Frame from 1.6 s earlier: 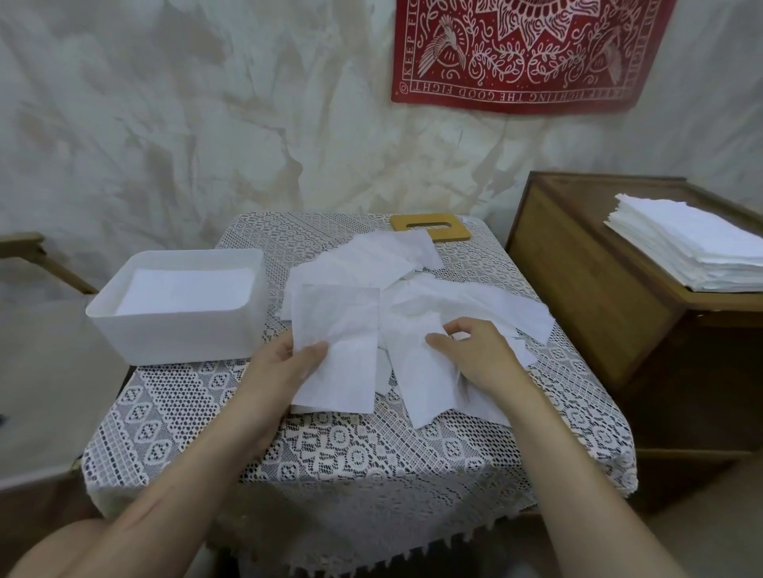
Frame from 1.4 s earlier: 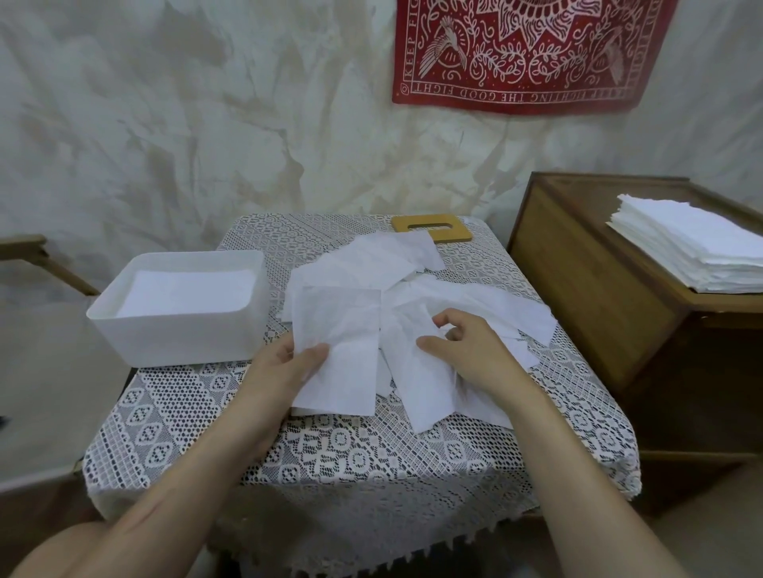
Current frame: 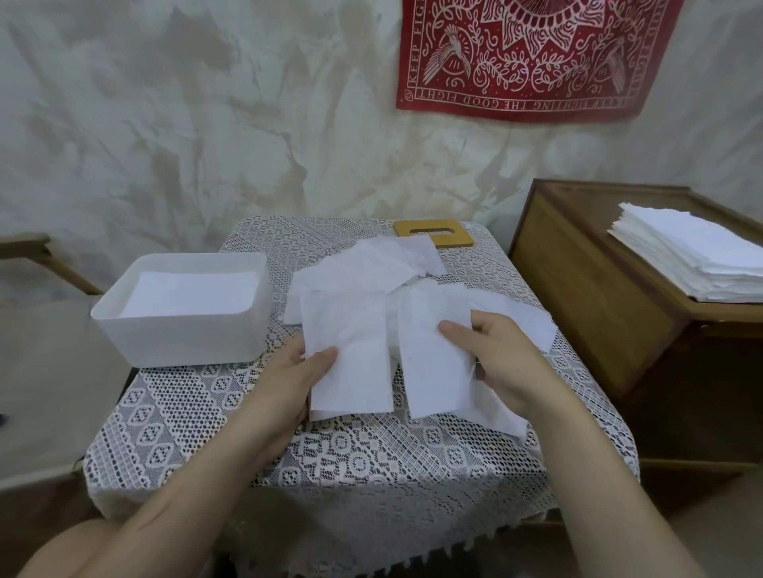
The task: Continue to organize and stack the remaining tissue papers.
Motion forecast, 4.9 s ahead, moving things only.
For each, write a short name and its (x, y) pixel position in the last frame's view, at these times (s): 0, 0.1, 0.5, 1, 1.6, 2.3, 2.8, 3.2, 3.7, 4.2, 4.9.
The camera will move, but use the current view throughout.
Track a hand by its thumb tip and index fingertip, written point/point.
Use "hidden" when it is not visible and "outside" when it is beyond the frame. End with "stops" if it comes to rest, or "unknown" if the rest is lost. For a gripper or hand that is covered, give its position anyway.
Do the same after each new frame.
stack of white tissues: (348, 353) (351, 354) (363, 358) (362, 362) (368, 354) (364, 356) (339, 351) (336, 351) (339, 350) (327, 344) (311, 357)
white tissue sheet: (435, 350) (424, 343) (369, 353) (364, 361) hidden hidden hidden hidden hidden hidden hidden
white tissue sheet: (491, 391) (491, 391) (491, 391) (491, 391) (494, 387) (487, 376) (432, 382) (419, 384) (421, 349) (423, 364) (404, 368)
left hand: (334, 349)/(343, 334) (337, 349)/(347, 332) (350, 341)/(361, 331) (346, 351)/(357, 343) (351, 342)/(360, 337) (347, 343)/(357, 337) (322, 339)/(334, 334) (320, 340)/(332, 332) (322, 338)/(330, 324) (307, 331)/(315, 320) (291, 343)/(300, 331)
right hand: (443, 323)/(432, 330) (431, 320)/(417, 322) (373, 328)/(371, 338) (381, 346)/(386, 359) (505, 358)/(527, 357) (492, 321)/(488, 322) (438, 327)/(438, 333) (423, 338)/(426, 340) (437, 317)/(429, 308) (445, 326)/(441, 328) (412, 320)/(413, 324)

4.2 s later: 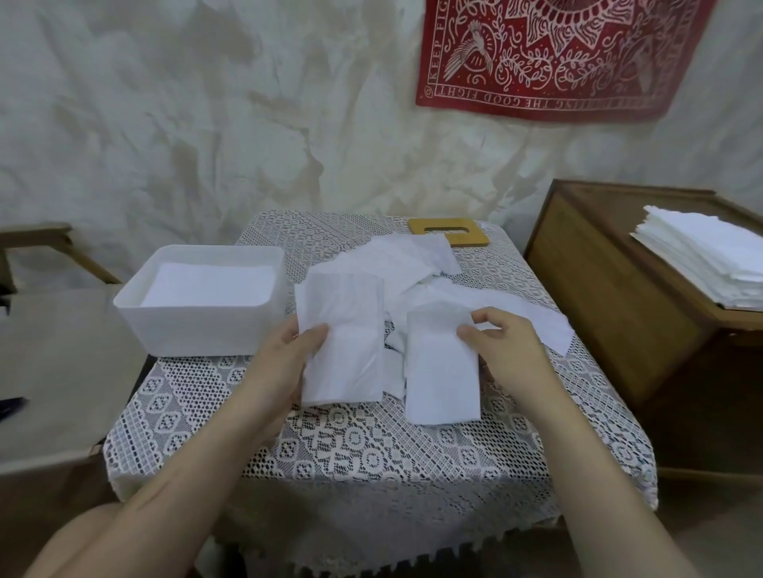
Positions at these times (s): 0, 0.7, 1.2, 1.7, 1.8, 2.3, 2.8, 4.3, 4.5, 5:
stack of white tissues: (342, 340) (326, 352) (332, 353) (348, 353) (361, 359) (363, 361) (363, 352) (344, 352) (347, 353) (363, 356)
white tissue sheet: (442, 362) (428, 367) (371, 341) (365, 350) (364, 358) (365, 360) (367, 352) hidden hidden hidden
white tissue sheet: hidden hidden hidden hidden (465, 330) (465, 330) (465, 330) (441, 375) (440, 344) (374, 354)
left hand: (323, 326)/(331, 315) (307, 338)/(316, 325) (316, 340)/(325, 322) (333, 335)/(346, 318) (335, 340)/(347, 322) (351, 346)/(357, 329) (353, 337)/(354, 328) (327, 332)/(337, 321) (329, 331)/(337, 321) (333, 323)/(354, 325)
right hand: (461, 325)/(457, 327) (428, 318)/(429, 323) (393, 302)/(392, 301) (386, 321)/(377, 310) (389, 326)/(386, 324) (380, 319)/(381, 320) (402, 337)/(401, 343) (441, 358)/(476, 359) (447, 320)/(441, 327) (381, 332)/(375, 328)

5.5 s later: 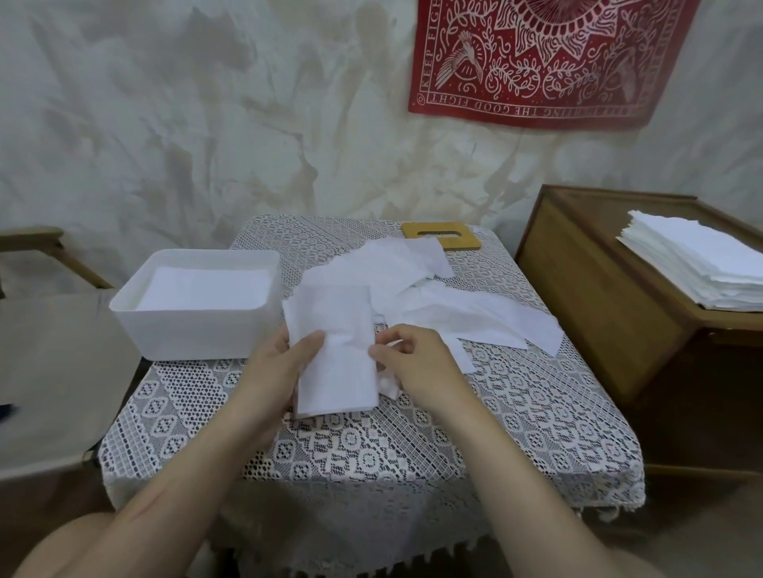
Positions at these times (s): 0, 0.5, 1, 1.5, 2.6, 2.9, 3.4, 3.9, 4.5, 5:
stack of white tissues: (334, 350) (315, 358) (318, 358) (317, 358) (335, 359) (332, 358) (330, 358) (339, 357) (349, 353) (340, 356)
white tissue sheet: (439, 330) (439, 330) (439, 330) (439, 330) (442, 336) (436, 332) (474, 345) (494, 346) (508, 306) (448, 322)
left hand: (320, 332)/(325, 327) (301, 342)/(309, 333) (302, 344)/(312, 334) (304, 341)/(313, 331) (324, 339)/(333, 334) (320, 337)/(331, 333) (320, 339)/(328, 337) (329, 338)/(335, 336) (337, 332)/(343, 330) (328, 336)/(335, 331)
right hand: (372, 345)/(372, 343) (390, 362)/(400, 348) (387, 354)/(377, 343) (392, 338)/(388, 343) (450, 320)/(452, 310) (451, 313)/(449, 320) (466, 324)/(460, 336) (491, 336)/(500, 340) (492, 295)/(475, 290) (435, 325)/(456, 319)

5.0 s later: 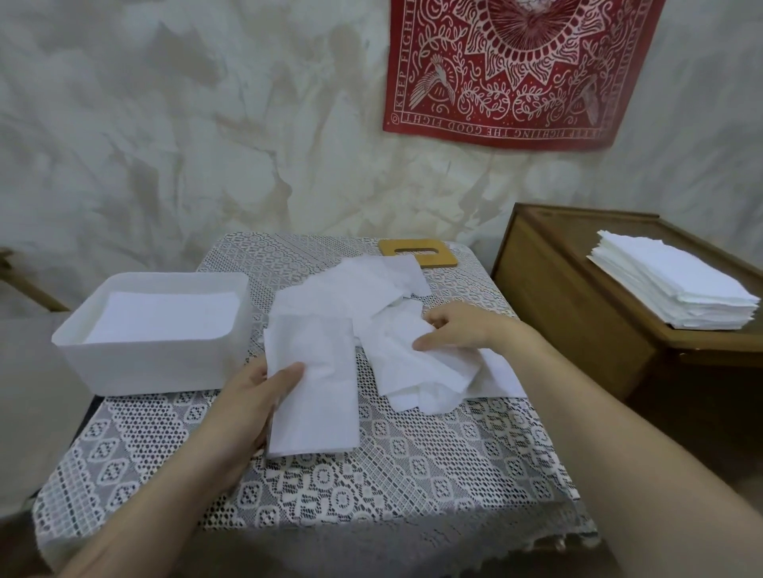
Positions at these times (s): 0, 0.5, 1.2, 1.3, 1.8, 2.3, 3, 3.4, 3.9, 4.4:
stack of white tissues: (312, 385) (315, 385) (319, 387) (317, 388) (317, 389) (318, 390) (330, 388) (335, 382) (335, 382) (298, 370)
white tissue sheet: (423, 352) (435, 351) (452, 344) (441, 361) (443, 358) (458, 372) (438, 353) (385, 375) (365, 384) (321, 372)
left hand: (299, 364)/(307, 358) (302, 366)/(311, 361) (308, 368)/(313, 364) (306, 367)/(313, 363) (305, 370)/(313, 364) (307, 370)/(314, 364) (319, 369)/(324, 362) (323, 355)/(328, 349) (324, 365)/(321, 353) (277, 345)/(284, 331)
right hand: (413, 347)/(434, 341) (452, 339)/(446, 337) (453, 334)/(440, 331) (456, 347)/(444, 348) (441, 334)/(444, 331) (430, 355)/(452, 349) (451, 337)/(443, 334) (395, 351)/(390, 351) (397, 346)/(389, 361) (360, 321)/(339, 346)

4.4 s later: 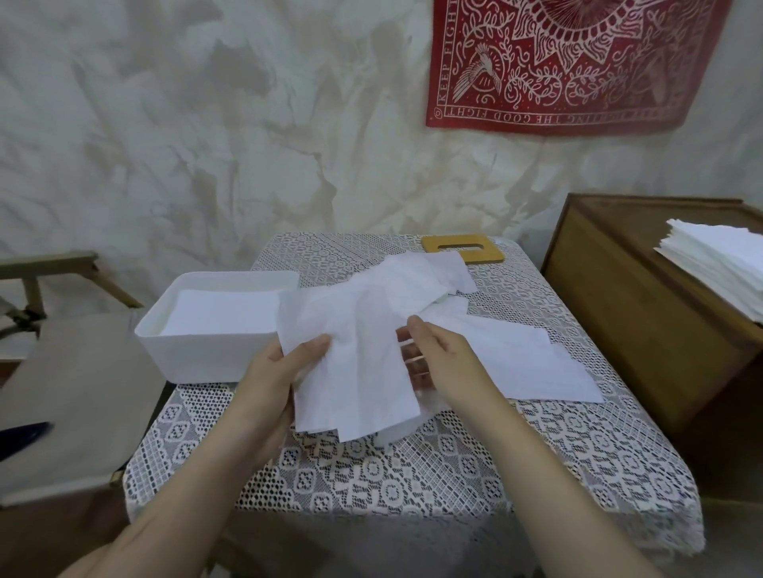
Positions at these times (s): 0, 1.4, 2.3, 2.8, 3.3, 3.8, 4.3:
stack of white tissues: (348, 364) (407, 364) (387, 374) (346, 368) (346, 369) (355, 372) (356, 375)
white tissue sheet: (372, 366) (439, 364) (393, 374) hidden hidden hidden hidden
white tissue sheet: (411, 420) (411, 420) (411, 420) (439, 378) (453, 355) (469, 374) (460, 373)
left hand: (328, 339)/(334, 326) (375, 332)/(391, 328) (382, 349)/(377, 341) (341, 350)/(340, 338) (340, 347)/(342, 337) (350, 352)/(352, 346) (352, 354)/(354, 351)
right hand: (407, 316)/(386, 341) (449, 327)/(441, 336) (411, 352)/(412, 368) (460, 368)/(471, 377) (472, 338)/(476, 306) (501, 343)/(507, 337) (470, 337)/(467, 321)

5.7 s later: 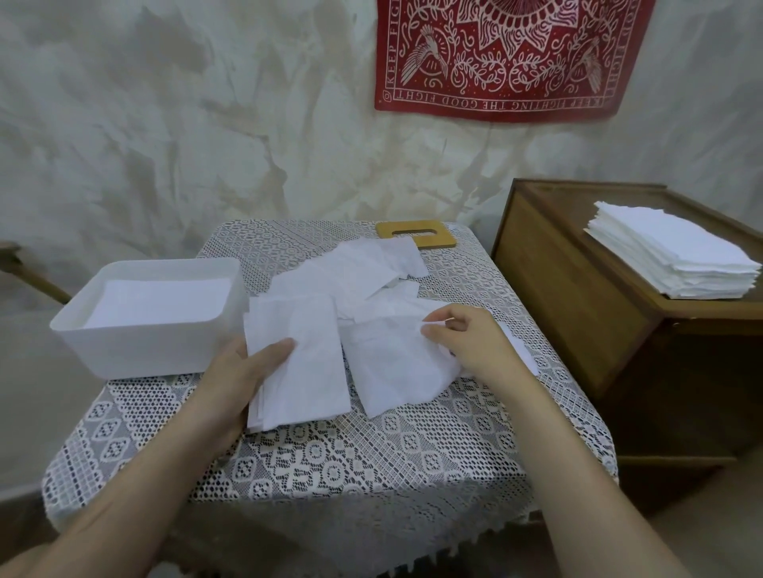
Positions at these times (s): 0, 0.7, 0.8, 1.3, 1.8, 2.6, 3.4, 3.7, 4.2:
stack of white tissues: (297, 362) (299, 363) (298, 363) (298, 364) (300, 362) (300, 360) (300, 362) (306, 363) (332, 359)
white tissue sheet: (399, 362) (401, 360) (399, 358) (401, 362) (418, 353) (413, 370) (412, 344) (419, 354) (340, 355)
left hand: (292, 339)/(295, 335) (293, 342)/(296, 338) (293, 341)/(296, 338) (292, 341)/(298, 337) (295, 342)/(299, 339) (295, 341)/(301, 340) (295, 341)/(301, 341) (300, 341)/(305, 340) (295, 312)/(327, 314)
right hand: (422, 323)/(422, 327) (418, 322)/(421, 315) (419, 318)/(423, 302) (412, 321)/(414, 330) (444, 313)/(448, 321) (479, 366)/(428, 369) (412, 323)/(424, 326) (424, 337)/(455, 339) (354, 319)/(349, 320)

